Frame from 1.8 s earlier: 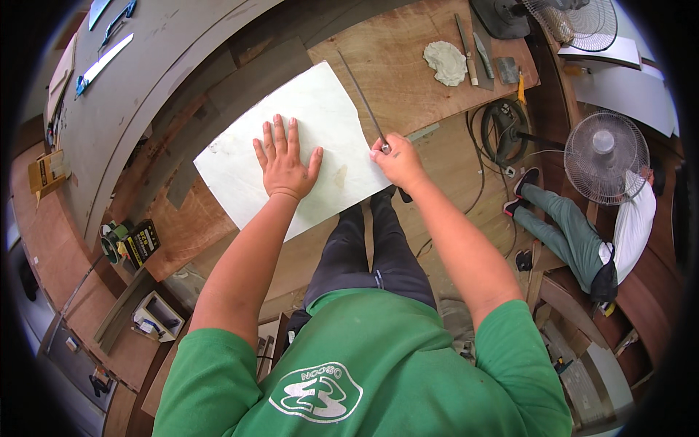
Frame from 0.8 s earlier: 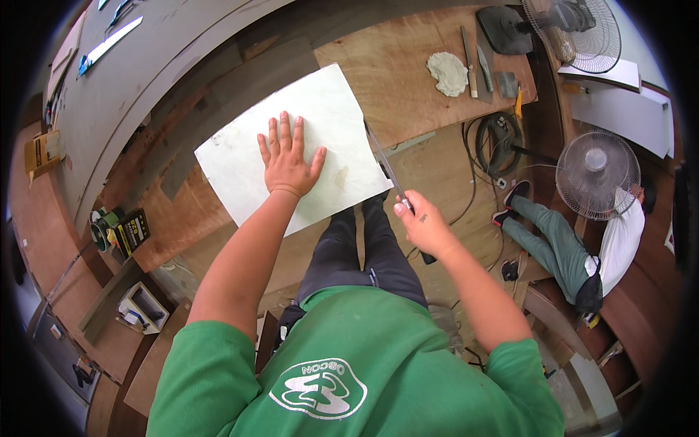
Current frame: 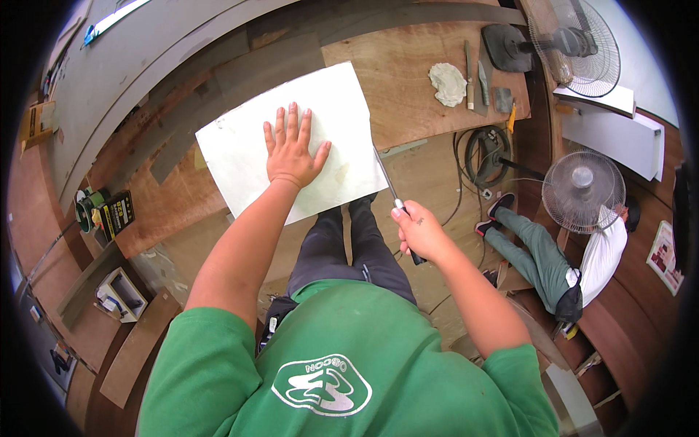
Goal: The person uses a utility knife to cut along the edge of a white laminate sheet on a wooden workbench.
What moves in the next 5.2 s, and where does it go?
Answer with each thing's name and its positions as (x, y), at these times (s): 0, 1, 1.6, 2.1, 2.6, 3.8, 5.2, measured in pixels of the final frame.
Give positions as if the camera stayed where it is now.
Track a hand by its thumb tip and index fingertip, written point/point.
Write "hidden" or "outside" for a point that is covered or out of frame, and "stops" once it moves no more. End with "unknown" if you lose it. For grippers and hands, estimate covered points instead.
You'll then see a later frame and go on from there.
long metal file with black handle: (396, 199) (396, 184) (391, 192) (392, 198) (392, 199) (413, 149) (394, 206)
right hand: (393, 209)/(397, 223) (395, 196)/(401, 209) (388, 199)/(395, 214) (388, 205)/(395, 215) (386, 202)/(393, 214) (403, 173)/(412, 173) (391, 212)/(399, 215)

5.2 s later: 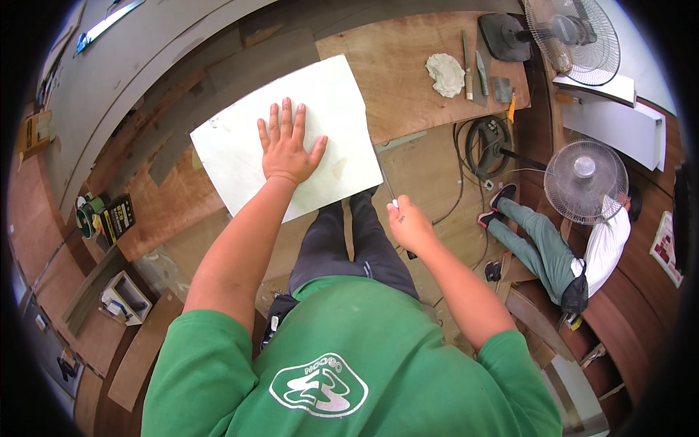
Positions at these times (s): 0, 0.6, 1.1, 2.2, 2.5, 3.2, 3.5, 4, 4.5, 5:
long metal file with black handle: (393, 199) (403, 172) (396, 167) (434, 155) (393, 177) (391, 187) (391, 188) (396, 193) (396, 203) (394, 203)
right hand: (390, 204)/(399, 207) (387, 174)/(383, 185) (377, 177)/(375, 179) (419, 168)/(425, 174) (395, 194)/(392, 186) (387, 175)/(381, 161) (384, 174)/(381, 161) (391, 184)/(384, 170) (392, 195)/(385, 181) (388, 189)/(383, 176)

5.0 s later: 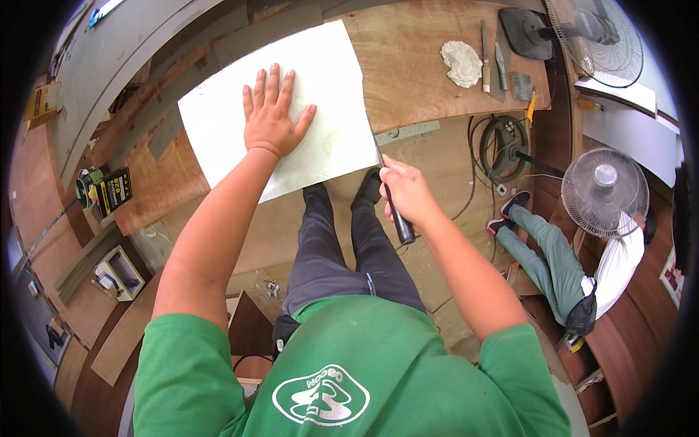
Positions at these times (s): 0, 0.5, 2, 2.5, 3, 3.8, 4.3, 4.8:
long metal file with black handle: (389, 188) (394, 173) (382, 165) (385, 167) (385, 168) (383, 172) (423, 148) (391, 138)
right hand: (383, 171)/(379, 158) (391, 168)/(385, 161) (379, 166)/(378, 148) (383, 168)/(380, 151) (381, 176)/(378, 159) (380, 179)/(378, 163) (404, 166)/(407, 172) (373, 149)/(375, 156)

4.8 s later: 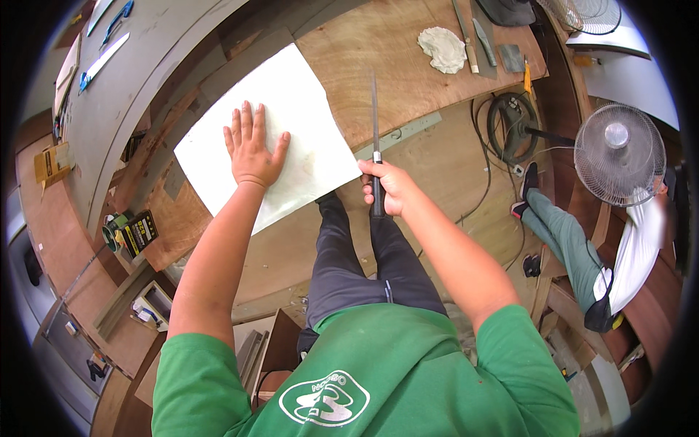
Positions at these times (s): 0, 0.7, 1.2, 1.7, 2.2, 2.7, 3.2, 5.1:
long metal file with black handle: (377, 147) (355, 127) (379, 133) (382, 154) (397, 147) (396, 175) (403, 177) (394, 197)
right hand: (360, 162)/(365, 169) (351, 160)/(348, 135) (372, 166)/(366, 142) (376, 179)/(369, 170) (385, 167)/(387, 148) (405, 169)/(394, 155) (385, 180)/(391, 170) (397, 208)/(398, 199)

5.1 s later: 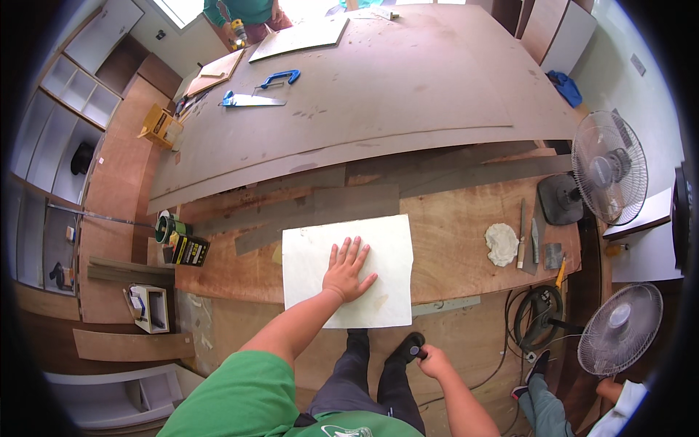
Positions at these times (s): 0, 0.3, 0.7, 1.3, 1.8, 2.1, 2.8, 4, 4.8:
long metal file with black handle: (418, 352) (415, 355) (424, 351) (447, 293) (416, 266) (424, 270) (411, 265) (410, 254) (412, 251)
right hand: (417, 360)/(420, 354) (416, 366)/(418, 360) (413, 357)/(421, 346) (459, 296)/(434, 285) (426, 269)/(408, 265) (429, 270)/(419, 255) (428, 262)/(406, 264) (429, 244)/(406, 258) (429, 241)/(408, 256)

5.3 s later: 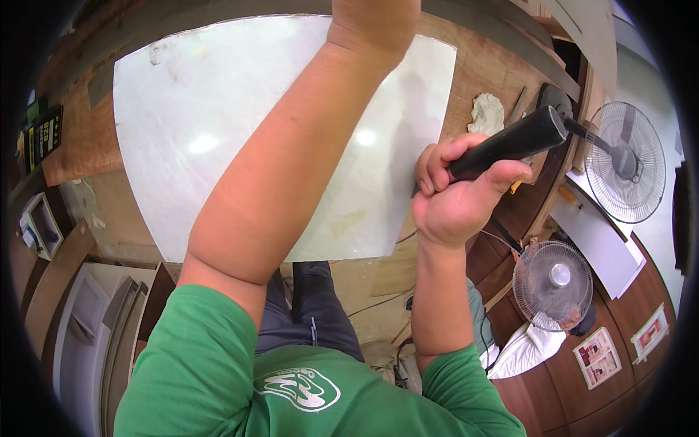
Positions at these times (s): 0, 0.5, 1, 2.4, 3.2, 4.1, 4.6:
long metal file with black handle: (481, 160) (506, 200) (491, 160) (518, 179) (506, 136) (442, 224) (430, 209)
right hand: (538, 179)/(451, 153) (574, 229)/(483, 184) (571, 188)/(475, 155) (591, 211)/(499, 162) (579, 167)/(482, 135) (407, 217)/(405, 194) (401, 213)/(406, 194)

